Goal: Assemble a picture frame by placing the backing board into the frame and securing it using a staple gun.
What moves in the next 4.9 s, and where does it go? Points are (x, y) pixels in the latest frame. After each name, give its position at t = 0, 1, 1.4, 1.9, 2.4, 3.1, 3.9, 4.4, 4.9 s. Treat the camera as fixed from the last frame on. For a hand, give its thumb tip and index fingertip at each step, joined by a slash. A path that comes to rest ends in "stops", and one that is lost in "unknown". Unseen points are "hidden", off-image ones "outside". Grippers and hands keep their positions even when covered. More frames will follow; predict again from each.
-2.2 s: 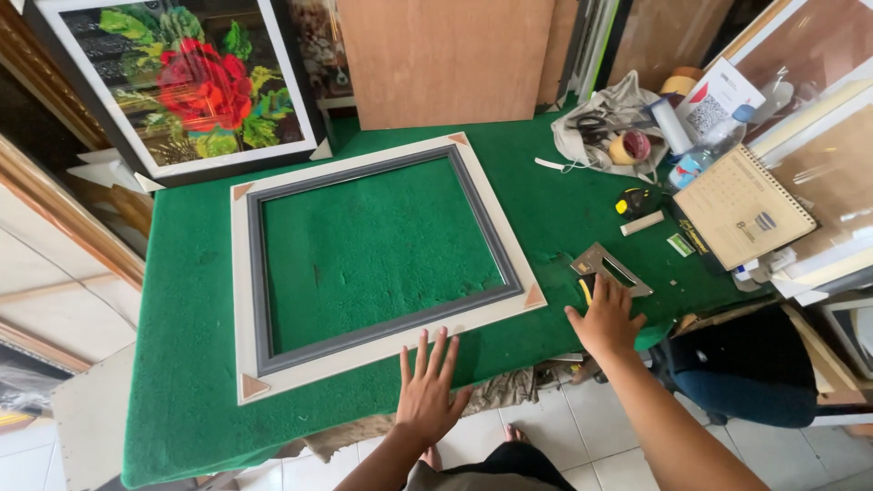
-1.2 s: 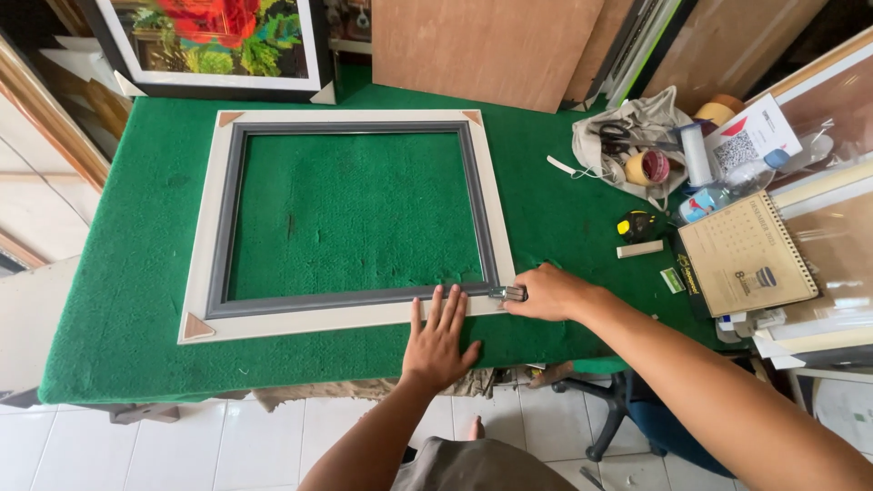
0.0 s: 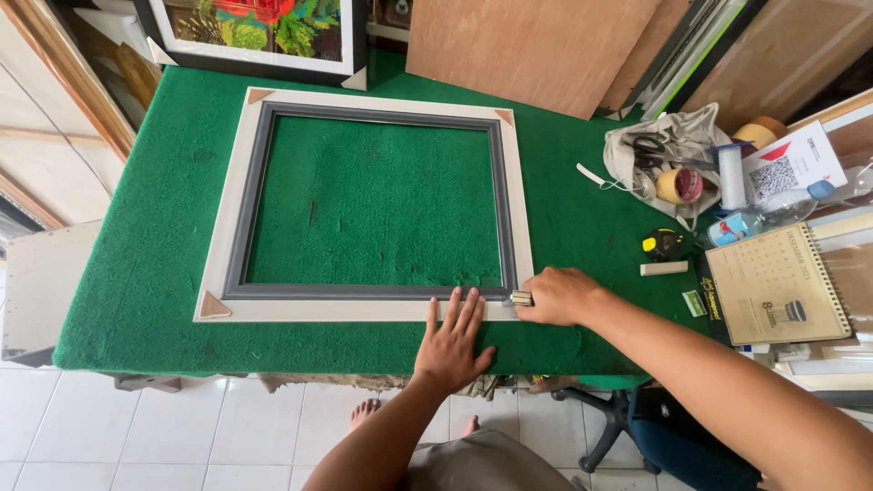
metal staple gun with yellow and black handle: (521, 299) (484, 304) (431, 303) (421, 301) (422, 303) (448, 302) (451, 295) (411, 293) (318, 306)
left hand: (493, 352)/(482, 300) (449, 350)/(424, 296) (411, 352)/(396, 299) (404, 352)/(391, 300) (403, 351)/(391, 299) (408, 351)/(394, 300) (408, 351)/(393, 299) (395, 350)/(371, 297) (305, 355)/(284, 299)
right hand: (515, 308)/(535, 307) (474, 321)/(496, 320) (423, 322)/(450, 318) (413, 319)/(441, 314) (413, 319)/(442, 315) (440, 315)/(471, 312) (454, 308)/(477, 306) (417, 314)/(426, 303) (306, 325)/(348, 317)

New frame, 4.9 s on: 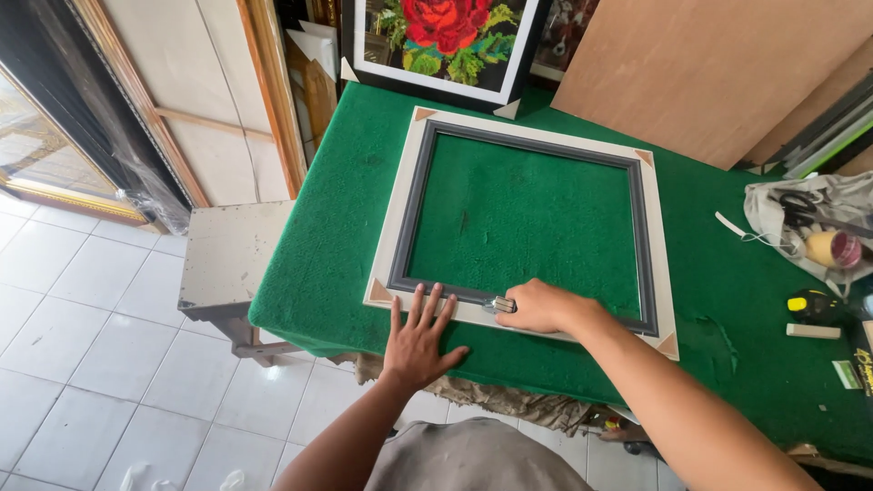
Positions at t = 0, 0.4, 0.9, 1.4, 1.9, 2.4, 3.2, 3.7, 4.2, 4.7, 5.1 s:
metal staple gun with yellow and black handle: (503, 306) (494, 304) (490, 303) (512, 293) (443, 294) (395, 284) (392, 281) (436, 274) (414, 293) (417, 288) (418, 272)
left hand: (469, 350)/(455, 295) (461, 348)/(449, 296) (460, 349)/(446, 298) (460, 350)/(446, 297) (377, 288)/(336, 258) (374, 278)/(326, 249) (376, 279)/(326, 247) (371, 280)/(329, 246) (404, 391)/(376, 378) (351, 276)/(348, 278) (364, 228)/(360, 226)
right hand: (490, 321)/(516, 322) (480, 318)/(507, 317) (481, 317)/(505, 318) (501, 304)/(514, 310) (433, 311)/(456, 311) (382, 299)/(411, 297) (381, 294)/(409, 296) (408, 277)/(437, 286) (391, 304)/(430, 304) (393, 297)/(432, 301) (397, 283)/(430, 287)

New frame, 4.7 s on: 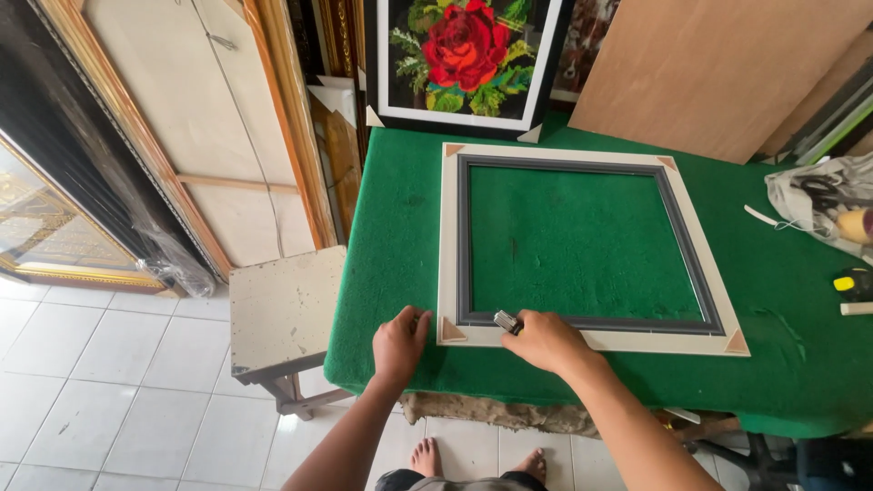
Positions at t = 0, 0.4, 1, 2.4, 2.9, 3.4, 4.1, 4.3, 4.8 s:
metal staple gun with yellow and black handle: (509, 323) (512, 308) (685, 317) (801, 334) (771, 340) (774, 337) (822, 313) (787, 295) (739, 256)
left hand: (429, 319)/(425, 321) (426, 269)/(420, 268) (624, 316)/(616, 343) (729, 353)/(721, 303) (733, 349)/(725, 297) (734, 348)/(726, 297) (734, 344)/(723, 292) (710, 294)/(696, 255) (696, 266)/(696, 231)
right hand: (493, 336)/(521, 333) (499, 322)/(521, 320) (667, 327)/(684, 330) (814, 301)/(783, 326) (768, 300)/(753, 332) (759, 300)/(751, 340) (810, 293)/(798, 307) (791, 270)/(776, 288) (734, 221)/(722, 255)

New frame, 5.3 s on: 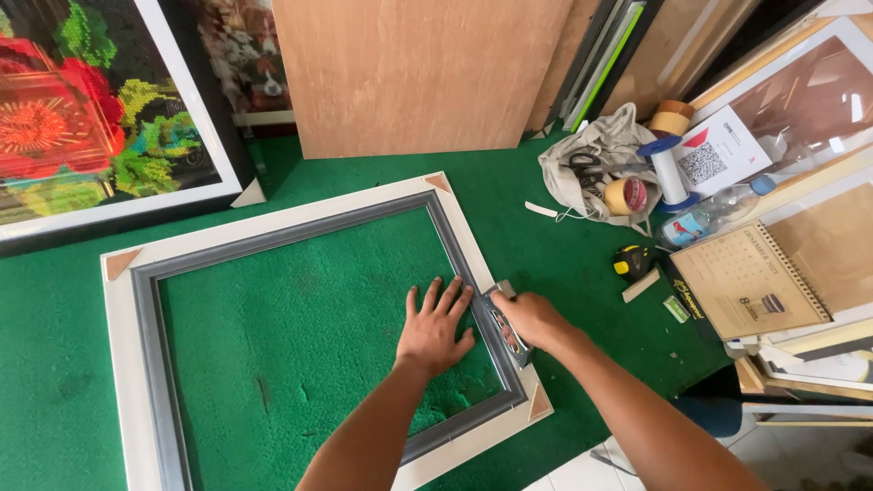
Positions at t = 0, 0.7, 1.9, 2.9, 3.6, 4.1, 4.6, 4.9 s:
metal staple gun with yellow and black handle: (509, 325) (531, 278) (456, 219) (540, 266) (573, 273) stops
right hand: (489, 298)/(499, 327) (520, 262)/(525, 267) (444, 193)/(450, 224) (523, 287)/(544, 261) (496, 292)/(497, 289) (502, 303)/(505, 302) (493, 297)/(494, 288) (496, 298)/(495, 293)

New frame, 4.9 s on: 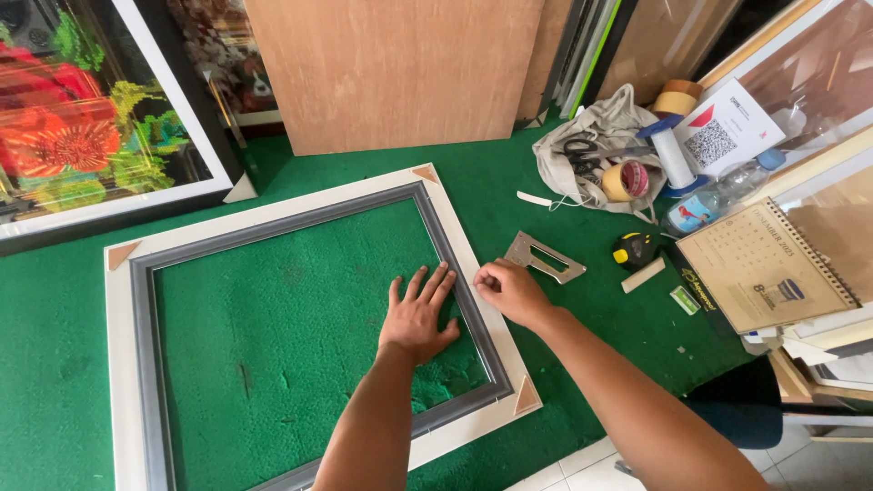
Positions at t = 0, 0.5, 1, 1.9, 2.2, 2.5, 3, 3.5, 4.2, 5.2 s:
right hand: (478, 289)/(476, 284) (470, 285)/(467, 279) (476, 290)/(475, 283) (477, 288)/(479, 286) (474, 297)/(472, 291) (472, 291)/(468, 285) (473, 287)/(468, 282) (479, 226)/(476, 221) (439, 185)/(438, 190) (439, 199)/(436, 203)

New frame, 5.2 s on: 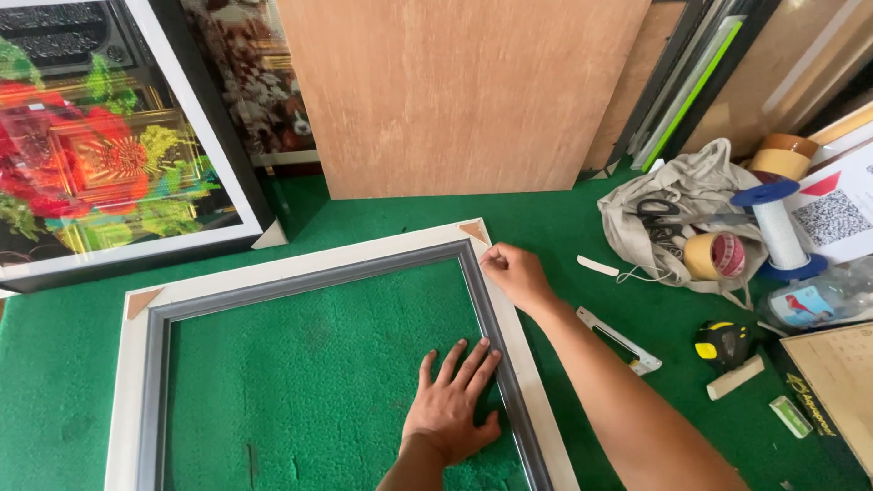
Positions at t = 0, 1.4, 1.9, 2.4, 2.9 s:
right hand: (486, 265)/(482, 268) (496, 253)/(500, 259) (530, 268)/(519, 275) (536, 354)/(537, 355) (533, 263)/(535, 265)

